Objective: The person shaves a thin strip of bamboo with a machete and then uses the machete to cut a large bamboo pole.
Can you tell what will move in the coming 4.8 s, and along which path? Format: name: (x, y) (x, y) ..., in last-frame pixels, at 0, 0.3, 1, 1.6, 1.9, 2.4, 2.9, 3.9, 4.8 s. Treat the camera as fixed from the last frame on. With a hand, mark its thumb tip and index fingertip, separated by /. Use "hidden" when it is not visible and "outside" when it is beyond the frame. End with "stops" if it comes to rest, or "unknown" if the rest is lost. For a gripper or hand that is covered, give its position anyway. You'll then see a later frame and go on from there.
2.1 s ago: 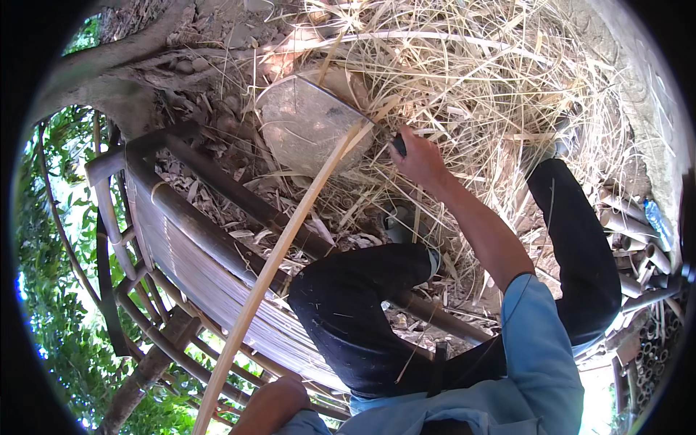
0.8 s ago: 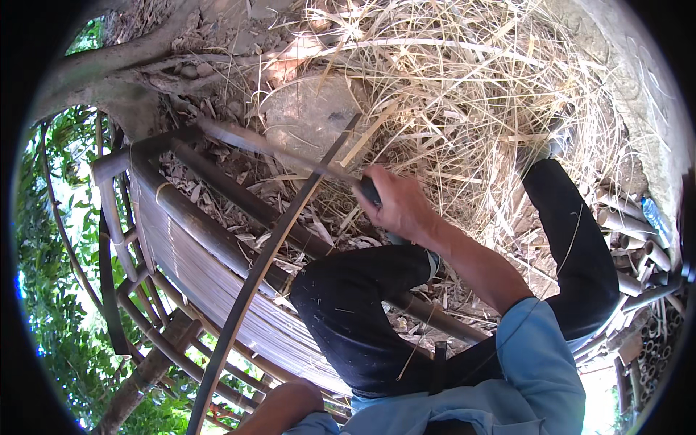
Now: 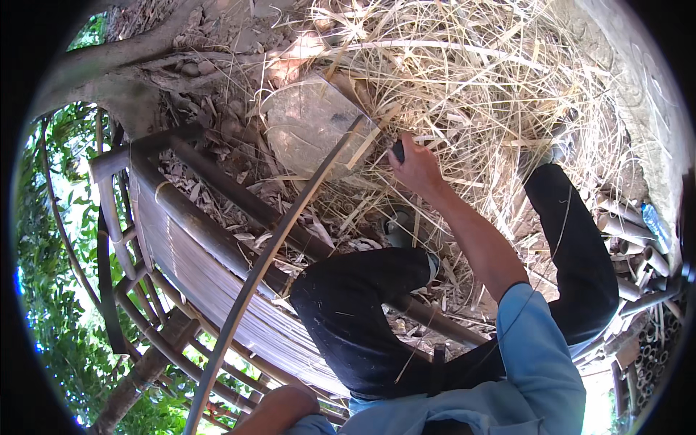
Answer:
machete with black handle: (357, 107) (302, 152) (358, 111) (339, 133) (330, 135) (394, 98) hidden hidden (600, 130)
flat bamboo strip: (257, 274) (257, 280) (256, 270) (253, 273) (253, 274) (251, 295) (303, 314) (306, 310) (311, 353)
right hand: (391, 152)/(401, 144) (361, 184)/(369, 174) (385, 161)/(396, 151) (377, 172)/(385, 162) (384, 168)/(391, 159) (385, 157)/(397, 158) (568, 244)/(595, 224) (647, 313)/(638, 294) (549, 194)/(548, 170)

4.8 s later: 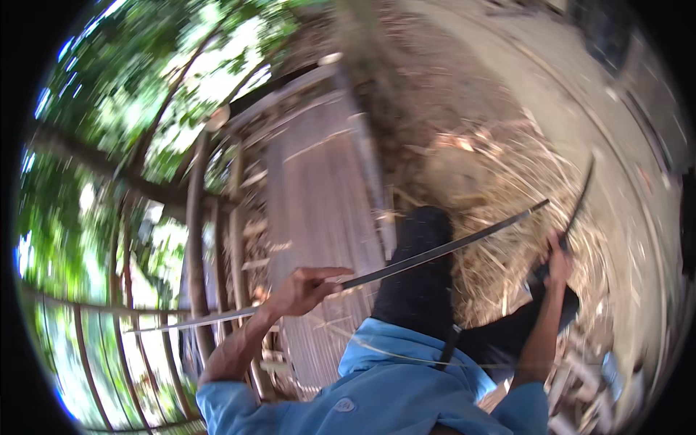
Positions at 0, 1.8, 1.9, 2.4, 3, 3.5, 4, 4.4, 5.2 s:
machete with black handle: (576, 209) (514, 189) (516, 189) (501, 166) (378, 195) (436, 195) (384, 209) (343, 312) (321, 335)
flat bamboo strip: (339, 286) (286, 262) (288, 261) (280, 274) (287, 310) (287, 310) (287, 310) (287, 310) (334, 361)
thin curled bamboo shaving: hidden hidden hidden (333, 332) (377, 298) (350, 232) hidden hidden hidden
left hand: (338, 287)/(346, 271) (269, 229)/(270, 232) (270, 227)/(271, 229) (268, 256)/(256, 252) (307, 303)/(322, 302) (304, 250)/(314, 250) (329, 287)/(324, 284) (317, 415)/(307, 430) (321, 429)/outside
right hand: (550, 233)/(552, 231) (504, 217)/(505, 219) (506, 217)/(507, 219) (498, 206)/(502, 206) (416, 193)/(419, 183) (462, 204)/(468, 198) (430, 216)/(431, 205) (367, 277)/(355, 273) (290, 320)/(282, 307)

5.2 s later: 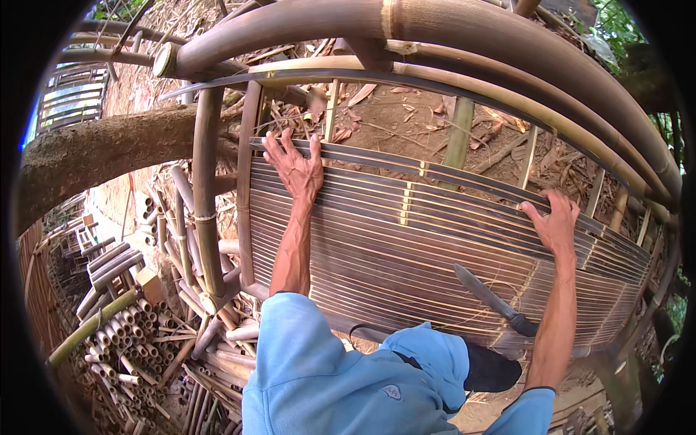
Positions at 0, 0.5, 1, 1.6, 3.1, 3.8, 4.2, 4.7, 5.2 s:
flat bamboo strip: (424, 166) (428, 171) (425, 163) (422, 157) (439, 149) (418, 170) (419, 174) (413, 175) (412, 174)
left hand: (317, 139)/(288, 130) (318, 138)/(287, 130) (279, 143)/(264, 146) (256, 129)/(258, 137) outside (301, 141)/(269, 131) (302, 142)/(273, 132) (298, 143)/(274, 135) (296, 142)/(281, 137)
right hand: (527, 206)/(544, 196) (532, 208)/(548, 205) (536, 199)/(548, 196) (534, 197)/(547, 190) (531, 191)/(541, 184) (533, 204)/(547, 204) (533, 207)/(548, 208) (526, 209)/(543, 210) (522, 204)/(543, 205)

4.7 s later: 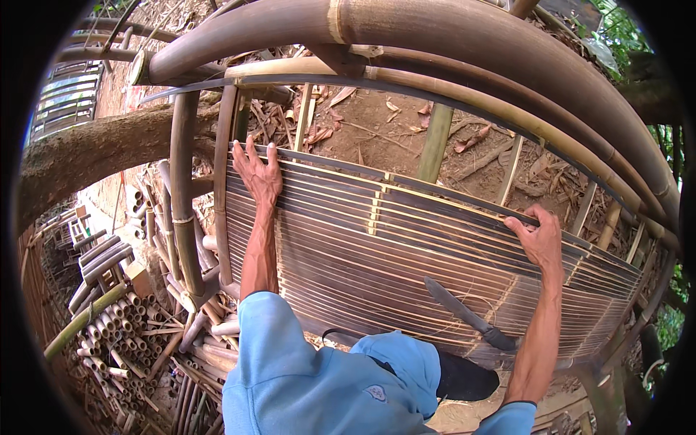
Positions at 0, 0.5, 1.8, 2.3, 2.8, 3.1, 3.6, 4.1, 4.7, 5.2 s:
flat bamboo strip: (391, 178) (392, 177) (388, 177) (394, 170) (393, 162) (382, 161) (391, 181) (387, 180) (384, 183) (518, 209)
left hand: (272, 146)/(250, 137) (271, 145)/(257, 139) (268, 147)/(253, 140) (249, 151)/(235, 150) (241, 146)/(232, 151) (195, 141)/(202, 145) (308, 140)/(299, 146) (308, 141)/(298, 145) (304, 143)/(295, 154) (304, 135)/(295, 126)
right hand: (506, 221)/(526, 222) (503, 215)/(525, 217) (498, 209)/(523, 216) (501, 203)/(528, 207) (506, 197)/(532, 199) (505, 197)/(533, 200) (498, 212)/(523, 216) (496, 213)/(522, 216) (499, 204)/(510, 215) (530, 304)/(558, 299)

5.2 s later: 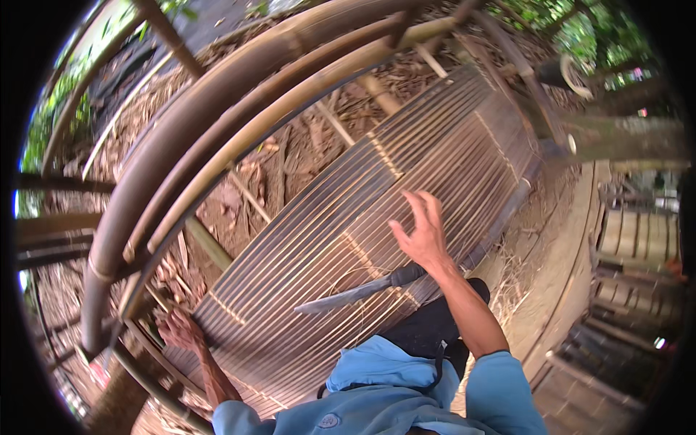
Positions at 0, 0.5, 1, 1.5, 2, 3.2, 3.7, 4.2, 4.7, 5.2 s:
machete with black handle: (364, 290) (359, 286) (396, 278) (468, 221) (460, 226) (481, 368) (475, 386) (482, 385) (477, 359) (474, 360)
long flat bamboo strip: (239, 163) (239, 163) (239, 163) (239, 163) (239, 163) hidden hidden hidden hidden (208, 163)
left hand: (176, 309)/(168, 310) (319, 169)/(303, 160) (323, 173)/(313, 179) (201, 230)/(201, 233) (180, 299)/(169, 287) (504, 274)/(504, 272) (662, 323)/(664, 311) unknown
right hand: (395, 224)/(406, 192) (388, 300)/(392, 266) (438, 285)/(442, 268) (485, 272)/(492, 256) (470, 279)/(476, 267) (466, 370)/(465, 369) (462, 386)/(463, 384) (460, 385)/(463, 384) (463, 359)/(460, 358) (461, 361)/(458, 362)

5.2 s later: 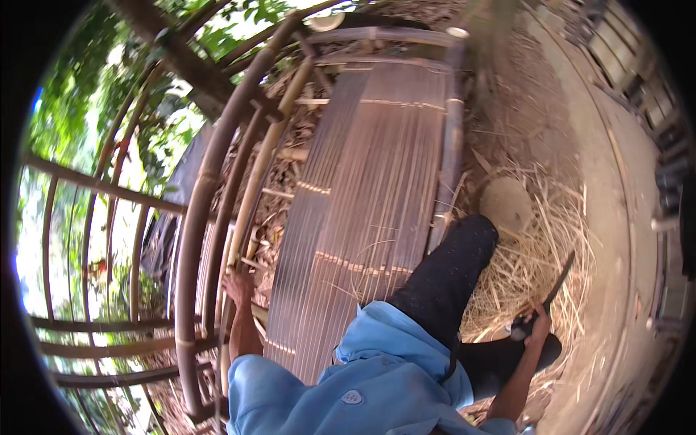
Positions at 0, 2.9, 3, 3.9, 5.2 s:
machete with black handle: (555, 291) (506, 252) (505, 250) (488, 256) (515, 261)
long flat bamboo strip: (239, 266) (465, 259) (466, 259) (444, 260) (534, 273)
left hand: (250, 266)/(235, 266) outside/(456, 417) outside/(464, 399) outside/(462, 381) (374, 430)/(494, 348)
right hand: (539, 302)/(536, 305) (493, 289)/(508, 275) (492, 287)/(508, 273) (481, 288)/(493, 286) (504, 281)/(514, 278)

